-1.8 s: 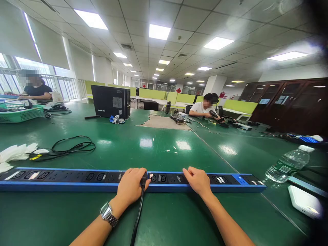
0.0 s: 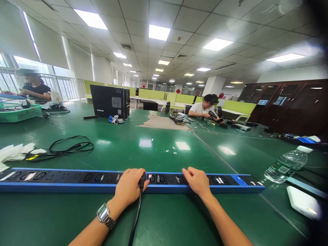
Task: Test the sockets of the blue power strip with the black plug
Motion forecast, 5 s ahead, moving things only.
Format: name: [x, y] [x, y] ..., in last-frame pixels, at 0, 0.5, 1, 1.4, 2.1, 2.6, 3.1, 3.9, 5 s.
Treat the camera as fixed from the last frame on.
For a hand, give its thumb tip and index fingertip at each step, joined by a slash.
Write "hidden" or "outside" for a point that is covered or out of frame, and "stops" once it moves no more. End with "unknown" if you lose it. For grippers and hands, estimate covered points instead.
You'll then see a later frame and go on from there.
black plug with thick cable: [142, 180] [142, 180] [143, 181] [142, 180] [142, 181] [142, 181] [141, 179] [172, 178] [173, 179]
left hand: [147, 179]/[145, 176] [146, 179]/[145, 175] [146, 180]/[145, 176] [147, 179]/[146, 176] [147, 180]/[146, 176] [147, 179]/[146, 176] [145, 181]/[146, 174] [174, 180]/[174, 172] [176, 184]/[174, 172]
right hand: [183, 169]/[192, 179] [183, 170]/[191, 180] [206, 161]/[212, 160] [185, 172]/[192, 179] [187, 172]/[195, 183] [186, 173]/[195, 183] [188, 172]/[197, 185] [187, 172]/[194, 185] [186, 173]/[193, 185]

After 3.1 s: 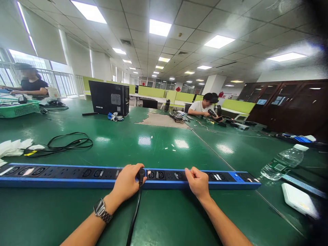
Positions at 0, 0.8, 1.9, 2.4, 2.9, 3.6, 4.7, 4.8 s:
black plug with thick cable: [140, 175] [171, 174] [172, 175] [171, 174] [171, 174] [171, 174] [214, 166] [217, 169]
left hand: [144, 177]/[145, 170] [173, 176]/[173, 168] [175, 180]/[173, 169] [146, 180]/[143, 168] stops
right hand: [187, 169]/[195, 181] [186, 168]/[193, 181] [185, 169]/[191, 181] [184, 169]/[191, 181] [184, 169]/[191, 181] [181, 173]/[183, 174] [208, 158]/[207, 159] [209, 160]/[208, 163]

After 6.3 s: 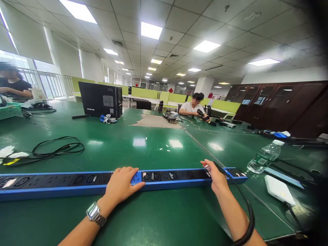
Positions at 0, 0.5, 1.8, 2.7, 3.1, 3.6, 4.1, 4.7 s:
black plug with thick cable: [215, 166] [170, 171] [169, 171] [172, 171] [172, 171] [173, 171] [172, 172] [169, 173]
right hand: [204, 159]/[201, 162] [163, 165]/[162, 170] [163, 169]/[163, 168] [165, 169]/[167, 167] [164, 169]/[166, 167] [164, 168]/[167, 167] [164, 169]/[166, 168] [163, 172]/[164, 170]

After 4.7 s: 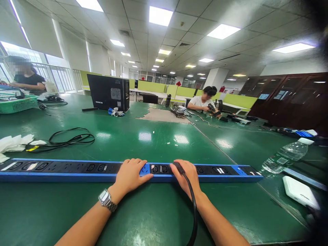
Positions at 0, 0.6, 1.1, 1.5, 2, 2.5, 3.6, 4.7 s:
black plug with thick cable: [178, 167] [174, 168] [176, 169] [181, 167] [225, 164] [216, 166] [214, 169] [214, 171]
right hand: [172, 165]/[173, 164] [169, 168]/[171, 165] [170, 168]/[173, 166] [174, 165]/[175, 163] [218, 157]/[220, 156] [210, 161]/[210, 160] [208, 166]/[206, 163] [207, 170]/[210, 167]

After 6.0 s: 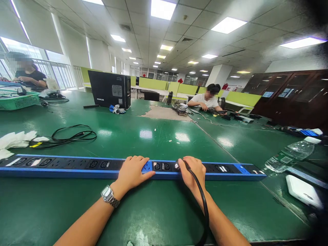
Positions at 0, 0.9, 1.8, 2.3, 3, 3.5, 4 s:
black plug with thick cable: [184, 163] [181, 166] [178, 167] [182, 164] [182, 166] stops
right hand: [179, 160]/[179, 163] [176, 163]/[180, 169] [174, 166]/[177, 164] [178, 165]/[178, 163] [176, 166]/[177, 165] stops

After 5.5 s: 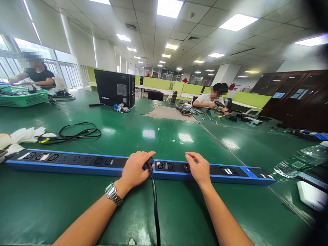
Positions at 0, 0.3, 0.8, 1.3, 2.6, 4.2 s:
left hand: [151, 165]/[154, 154] [152, 163]/[153, 152] [151, 163]/[151, 157] [151, 168]/[154, 161] stops

